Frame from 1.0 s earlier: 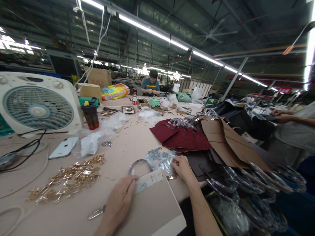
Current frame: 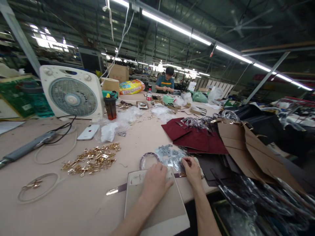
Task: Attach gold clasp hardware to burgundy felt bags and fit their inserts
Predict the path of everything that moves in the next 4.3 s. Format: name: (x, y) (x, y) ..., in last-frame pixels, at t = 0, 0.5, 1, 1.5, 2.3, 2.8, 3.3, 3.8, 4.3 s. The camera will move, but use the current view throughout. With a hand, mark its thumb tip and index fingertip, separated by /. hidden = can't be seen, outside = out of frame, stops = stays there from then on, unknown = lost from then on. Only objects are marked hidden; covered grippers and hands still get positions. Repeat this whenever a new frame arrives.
beige bag panel with burgundy handle and straps: (156, 201) (155, 201) (155, 200) (156, 199) (155, 202) (154, 201) (154, 196) (155, 194) (153, 197)
small silver backing plate: (181, 162) (176, 169) (173, 171) (173, 171) (169, 173) (168, 173) (170, 174) (169, 175) (167, 176)
left hand: (171, 182)/(167, 174) (171, 177)/(168, 176) (171, 176)/(169, 178) (171, 175)/(169, 178) (173, 180)/(168, 173) (172, 180)/(168, 173) (172, 179)/(170, 172) (171, 181)/(169, 173) (170, 182)/(169, 173)
right hand: (184, 159)/(184, 159) (180, 168)/(179, 167) (175, 169)/(174, 169) (175, 170)/(173, 169) (172, 172)/(169, 172) (170, 172)/(167, 171) (183, 168)/(181, 166) (182, 159)/(182, 157) (182, 159)/(181, 159)

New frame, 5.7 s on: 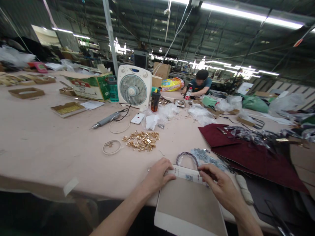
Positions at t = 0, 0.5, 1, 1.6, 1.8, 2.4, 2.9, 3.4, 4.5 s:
beige bag panel with burgundy handle and straps: (188, 203) (187, 198) (185, 198) (185, 199) (185, 198) (185, 196) (190, 197) (196, 201) (189, 198)
small silver backing plate: (199, 172) (178, 167) (176, 168) (173, 170) (173, 169) (172, 171) (174, 170) hidden hidden
pale wrapped pressing tool: (244, 189) (244, 189) (244, 189) (244, 189) (244, 189) (244, 189) (244, 185) (245, 182) (221, 192)
left hand: (175, 177)/(174, 171) (176, 175)/(175, 173) (179, 182)/(175, 170) (179, 179)/(176, 169) (179, 179)/(177, 170) (177, 178)/(176, 169) (177, 177)/(177, 165) (195, 189)/(202, 182) (211, 195)/(213, 186)
right hand: (200, 172)/(197, 169) (181, 164)/(179, 163) (182, 167)/(180, 165) (176, 169)/(175, 171) (176, 168)/(174, 170) (175, 168)/(174, 169) (237, 172)/(241, 168) (246, 183)/(249, 178) (239, 186)/(229, 191)

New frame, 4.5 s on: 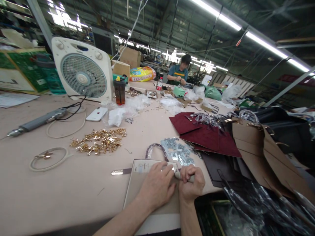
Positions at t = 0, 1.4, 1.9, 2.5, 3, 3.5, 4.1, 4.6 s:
pale wrapped pressing tool: (185, 177) (177, 160) (179, 165) (187, 165) (183, 168) (176, 166) (170, 170) (170, 173)
left hand: (175, 184)/(177, 175) (179, 183)/(172, 161) (179, 181)/(172, 161) (179, 182)/(172, 161) (160, 177)/(163, 162) (155, 174)/(159, 168) stops
right hand: (197, 169)/(189, 176) (179, 140)/(177, 148) (188, 150)/(182, 159) (192, 154)/(186, 165) (195, 156)/(187, 164) (189, 152)/(182, 161) (185, 161)/(176, 170) (182, 164)/(174, 173)

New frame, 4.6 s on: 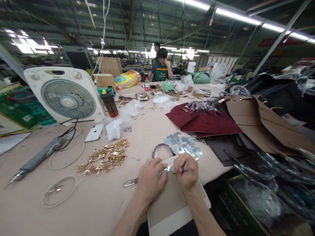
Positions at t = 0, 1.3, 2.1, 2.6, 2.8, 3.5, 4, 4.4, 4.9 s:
pale wrapped pressing tool: (179, 168) (179, 172) (180, 171) (178, 173) (175, 174) (172, 173) (170, 171) (171, 171) (169, 161)
left hand: (165, 172)/(168, 167) (168, 180)/(166, 168) (167, 172)/(167, 170) (166, 172)/(168, 167) (165, 172)/(167, 168) (164, 171)/(166, 169) (165, 171)/(165, 171) (167, 180)/(166, 171) (165, 175)/(167, 159)
right hand: (188, 157)/(183, 167) (192, 162)/(183, 171) (193, 163)/(183, 171) (190, 165)/(180, 174) (186, 168)/(177, 177) (180, 166)/(174, 174) (174, 161)/(169, 171) (179, 160)/(173, 170) (173, 145)/(170, 155)

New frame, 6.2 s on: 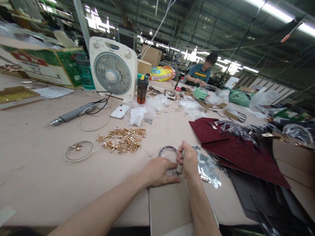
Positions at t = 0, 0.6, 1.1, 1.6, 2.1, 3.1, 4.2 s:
beige bag panel with burgundy handle and straps: (178, 201) (178, 202) (178, 206) (179, 208) (178, 207) (179, 205) (177, 208)
pale wrapped pressing tool: (181, 163) (181, 165) (191, 172) (193, 175) (182, 177) (179, 176) (178, 178)
left hand: (181, 183)/(176, 173) (181, 183)/(178, 172) (182, 192)/(180, 172) (183, 193)/(180, 175) (182, 192)/(179, 174) (176, 188)/(172, 178) (174, 185)/(176, 178)
right hand: (184, 141)/(181, 151) (183, 147)/(180, 159) (198, 156)/(193, 168) (196, 160)/(192, 174) (195, 162)/(191, 176) (179, 164)/(176, 178) (181, 156)/(177, 169)

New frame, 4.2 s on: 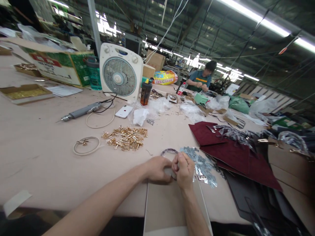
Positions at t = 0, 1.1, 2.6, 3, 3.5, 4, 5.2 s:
pale wrapped pressing tool: (177, 173) (185, 173) (197, 188) (191, 191) (165, 190) (159, 180) (157, 177)
left hand: (172, 181)/(175, 175) (176, 169)/(175, 173) (163, 166)/(167, 157) (159, 180)/(163, 168) (160, 179)/(163, 168) (156, 189)/(162, 180) (161, 193)/(161, 181)
right hand: (180, 153)/(177, 166) (189, 164)/(185, 176) (213, 175)/(205, 183) (206, 175)/(198, 183) (178, 180)/(169, 190) (166, 167)/(159, 177) (162, 155)/(157, 167)

